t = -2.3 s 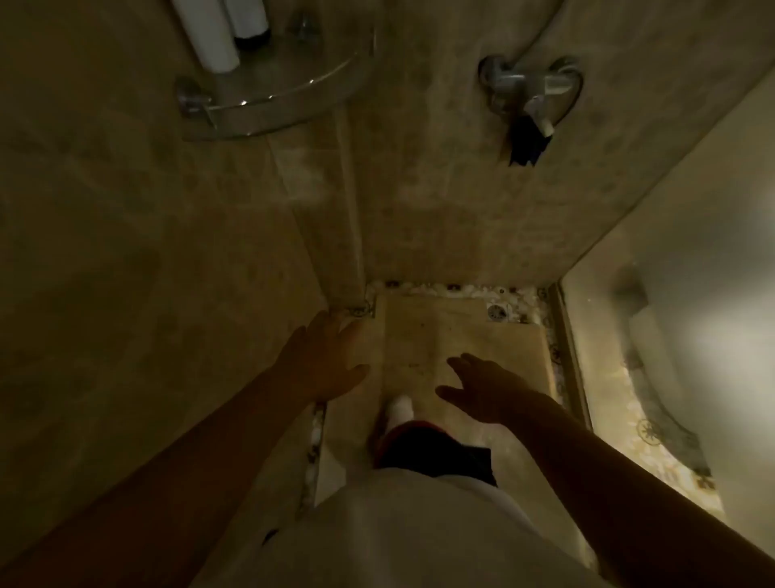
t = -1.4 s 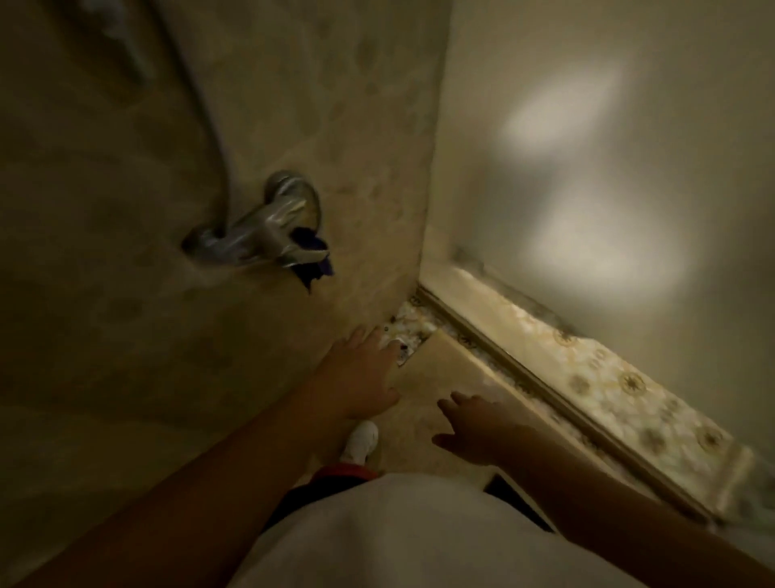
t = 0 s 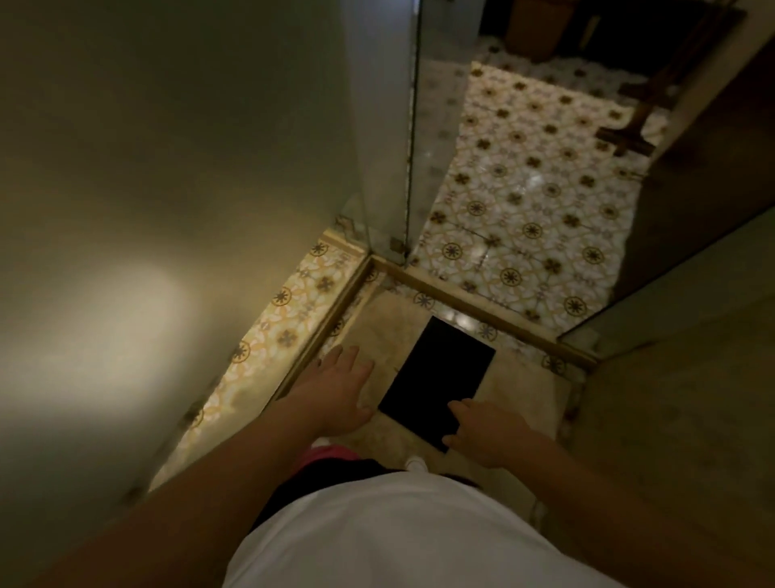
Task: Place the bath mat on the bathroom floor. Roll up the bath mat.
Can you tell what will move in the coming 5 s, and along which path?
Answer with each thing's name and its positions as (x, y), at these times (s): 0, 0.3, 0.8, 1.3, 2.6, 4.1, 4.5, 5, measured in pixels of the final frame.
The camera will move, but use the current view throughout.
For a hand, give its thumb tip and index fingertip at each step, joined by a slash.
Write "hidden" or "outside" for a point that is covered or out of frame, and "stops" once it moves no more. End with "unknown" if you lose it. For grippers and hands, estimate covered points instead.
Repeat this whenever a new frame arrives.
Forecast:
left hand: (376, 407)/(373, 353) (381, 376)/(393, 330) (362, 370)/(389, 336) (387, 391)/(399, 362) (393, 413)/(401, 404) (400, 401)/(408, 400) stops
right hand: (441, 435)/(451, 400) (436, 420)/(455, 402) (411, 424)/(434, 411) (425, 433)/(439, 423) (422, 433)/(427, 426) (431, 427)/(434, 418) (433, 421)/(436, 417) (434, 419)/(435, 415)

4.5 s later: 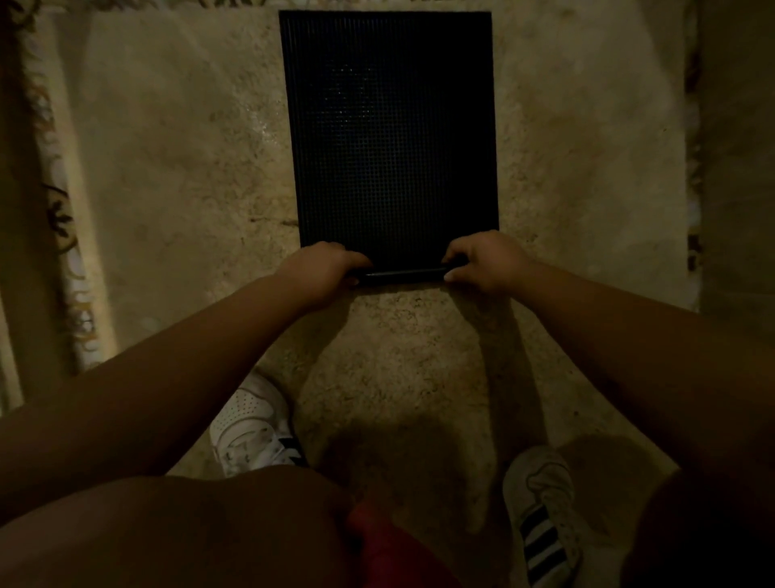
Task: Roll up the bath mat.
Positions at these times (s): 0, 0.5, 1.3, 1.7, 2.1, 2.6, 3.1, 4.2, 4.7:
left hand: (354, 280)/(371, 262) (360, 277)/(368, 258) (348, 286)/(367, 261) (351, 313)/(367, 272) (359, 306)/(371, 258) (357, 271)/(372, 226) (371, 280)/(367, 220) (377, 270)/(365, 198) (379, 234)/(364, 168)
right hand: (445, 276)/(444, 264) (445, 272)/(440, 259) (446, 269)/(441, 258) (445, 267)/(441, 257) (445, 264)/(445, 253) (447, 280)/(453, 238) (458, 254)/(455, 232) (421, 275)/(439, 209) (415, 251)/(440, 185)

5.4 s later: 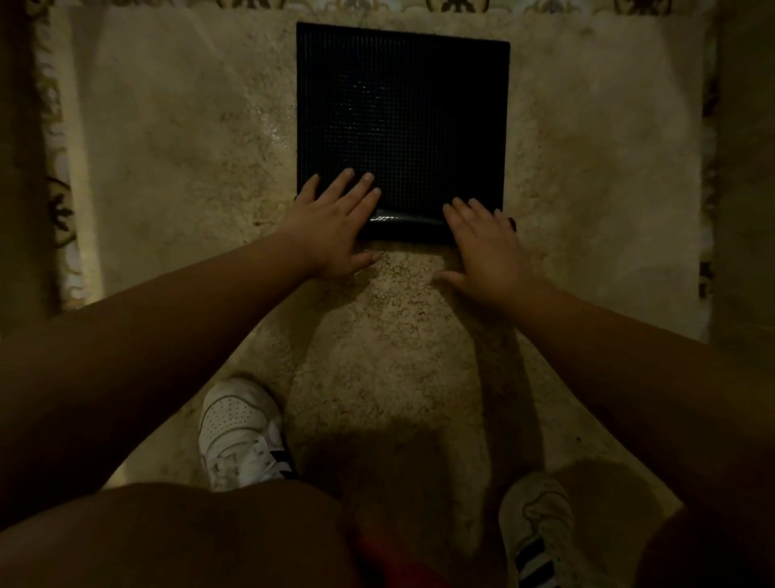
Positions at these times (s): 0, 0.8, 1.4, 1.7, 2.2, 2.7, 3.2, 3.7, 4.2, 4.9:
black rubber bath mat: (402, 139) (385, 186) (382, 183) (382, 183) (382, 173) (380, 169) (382, 164) (375, 195) (373, 192) (378, 181)
left hand: (382, 252)/(375, 185) (365, 280)/(352, 232) (364, 308)/(366, 231) (369, 299)/(366, 224) (373, 252)/(357, 174) (360, 273)/(352, 195) (345, 244)/(350, 177) (347, 271)/(346, 203) (359, 268)/(354, 194) (359, 253)/(364, 174)
right hand: (433, 272)/(448, 203) (444, 278)/(444, 249) (447, 250)/(451, 231) (408, 276)/(427, 219) (414, 263)/(442, 196) (418, 252)/(445, 176) (457, 224)/(449, 182) (441, 256)/(435, 211) (420, 211)/(441, 181) (411, 245)/(410, 162)

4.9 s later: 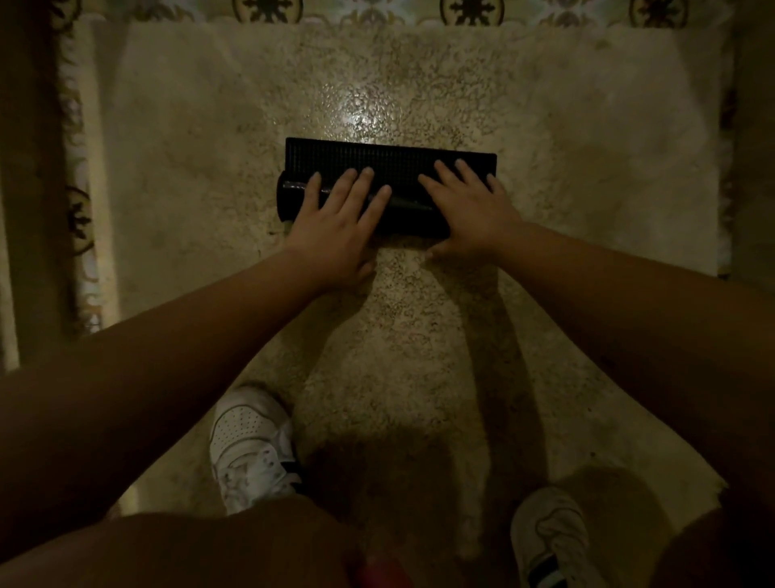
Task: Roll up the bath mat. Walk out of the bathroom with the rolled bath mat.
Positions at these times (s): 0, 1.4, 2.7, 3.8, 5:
black rubber bath mat: (392, 192) (391, 217) (393, 195) (366, 212) hidden
left hand: (373, 263)/(379, 185) (360, 235)/(372, 197) (332, 214)/(327, 172) (272, 229)/(257, 154) unknown
right hand: (424, 256)/(424, 173) (448, 252)/(427, 203) (463, 243)/(489, 180) (465, 209)/(456, 179) unknown

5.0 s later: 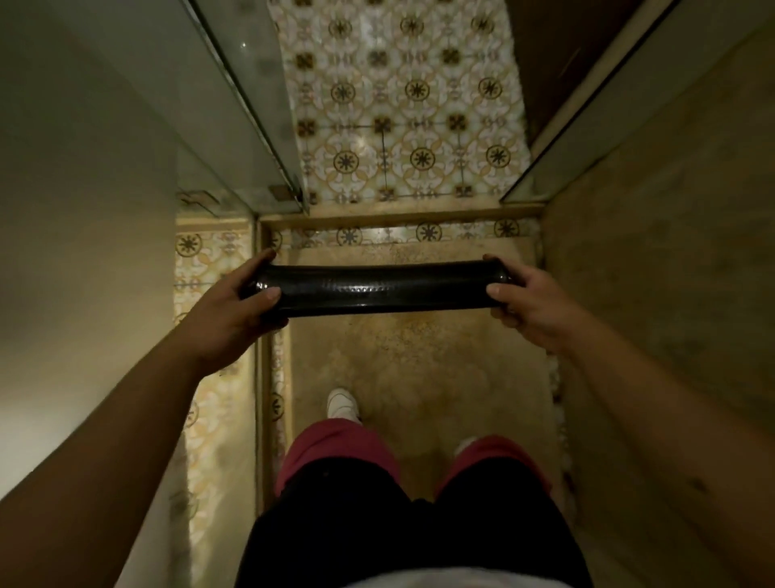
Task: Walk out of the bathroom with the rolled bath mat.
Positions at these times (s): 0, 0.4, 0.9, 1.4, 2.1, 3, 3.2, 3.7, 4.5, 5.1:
black rubber bath mat: (384, 289) (362, 240) (435, 187) (527, 91) outside outside outside outside outside outside
left hand: (278, 291)/(279, 253) (190, 243)/(191, 196) (244, 207)/(237, 142) (353, 115)/(347, 43) outside outside outside outside outside outside
right hand: (484, 292)/(478, 259) (535, 258)/(539, 199) (631, 189)/(639, 117) (702, 73)/(699, 21) outside outside outside outside outside outside

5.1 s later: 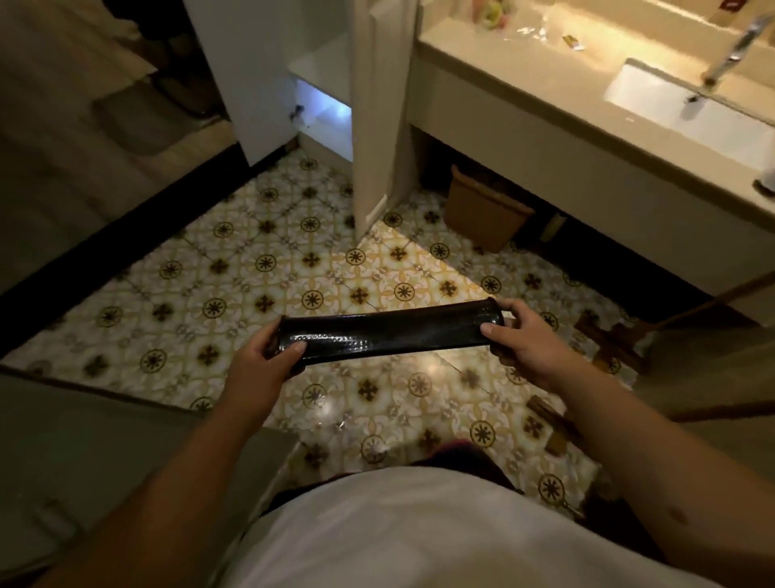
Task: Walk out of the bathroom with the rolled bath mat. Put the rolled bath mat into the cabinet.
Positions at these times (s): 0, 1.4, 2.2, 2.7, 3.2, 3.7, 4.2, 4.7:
black rubber bath mat: (387, 332) (205, 123) (183, 37) outside outside outside (294, 40) (325, 119)
left hand: (298, 344)/(284, 316) (138, 144)/(118, 124) (121, 35)/(104, 29) outside outside outside (266, 27)/(275, 16) (305, 104)/(310, 105)
right hand: (478, 327)/(484, 307) (264, 103)/(264, 100) (238, 35)/(239, 27) outside/(268, 5) outside (290, 10)/(299, 12) (320, 56)/(327, 55) (345, 131)/(351, 129)

